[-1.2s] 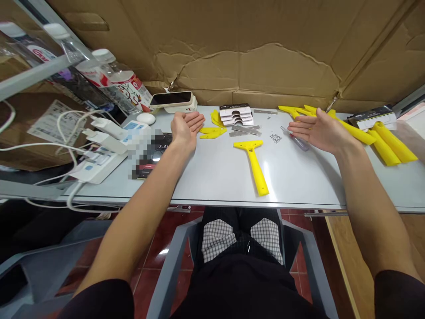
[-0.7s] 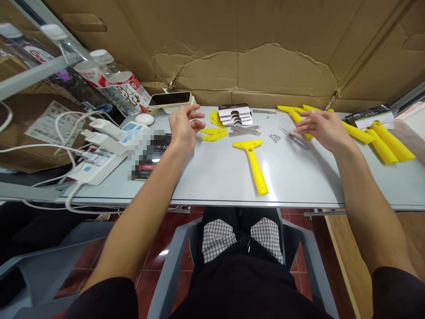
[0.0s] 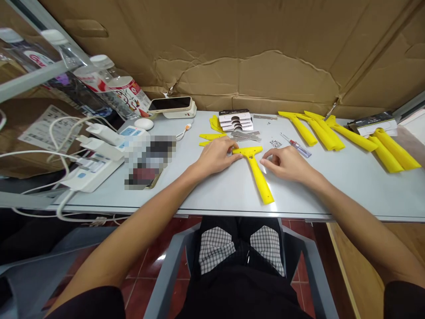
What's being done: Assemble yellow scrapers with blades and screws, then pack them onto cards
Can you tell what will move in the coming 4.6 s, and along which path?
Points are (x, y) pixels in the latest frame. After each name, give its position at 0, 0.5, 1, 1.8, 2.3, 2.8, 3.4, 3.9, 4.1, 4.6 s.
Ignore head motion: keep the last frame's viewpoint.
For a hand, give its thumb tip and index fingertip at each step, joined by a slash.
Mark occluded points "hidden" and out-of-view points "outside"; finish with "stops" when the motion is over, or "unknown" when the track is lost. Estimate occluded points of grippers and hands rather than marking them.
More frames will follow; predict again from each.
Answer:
yellow scraper handle: (258, 172) (252, 162) (250, 171) (250, 172) (250, 172) (251, 182) (251, 183) (251, 183) (251, 180) (252, 185)
metal scraper blade: hidden hidden hidden hidden (258, 121) (272, 127) (267, 131) (263, 129) (256, 140) (253, 147)
left hand: (242, 155)/(238, 151) (242, 139)/(239, 136) (245, 145)/(242, 141) (246, 145)/(242, 141) (245, 145)/(243, 141) (249, 149)/(247, 146) (250, 149)/(247, 147) (250, 150)/(248, 147) (249, 148)/(248, 145) (252, 149)/(250, 148)
right hand: (261, 161)/(264, 164) (249, 171)/(256, 176) (280, 125)/(274, 121) (254, 138)/(255, 139) (262, 132)/(270, 133) (260, 137)/(265, 134) (255, 145)/(260, 139) (268, 141)/(267, 135) (268, 145)/(266, 143) (264, 150)/(261, 149)

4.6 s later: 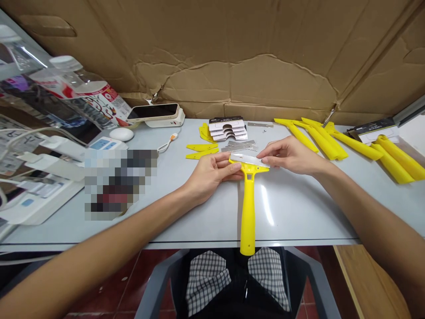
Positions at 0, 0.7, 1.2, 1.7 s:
yellow scraper handle: (248, 205) (234, 207) (237, 199) (240, 199)
metal scraper blade: (248, 159) (242, 162) (238, 156) (240, 156)
left hand: (246, 164)/(244, 161) (239, 161)/(240, 163) (234, 156)/(231, 159) (235, 155)/(235, 157)
right hand: (260, 163)/(257, 161) (254, 167)/(252, 165) (250, 164)/(253, 159) (252, 160)/(252, 153)

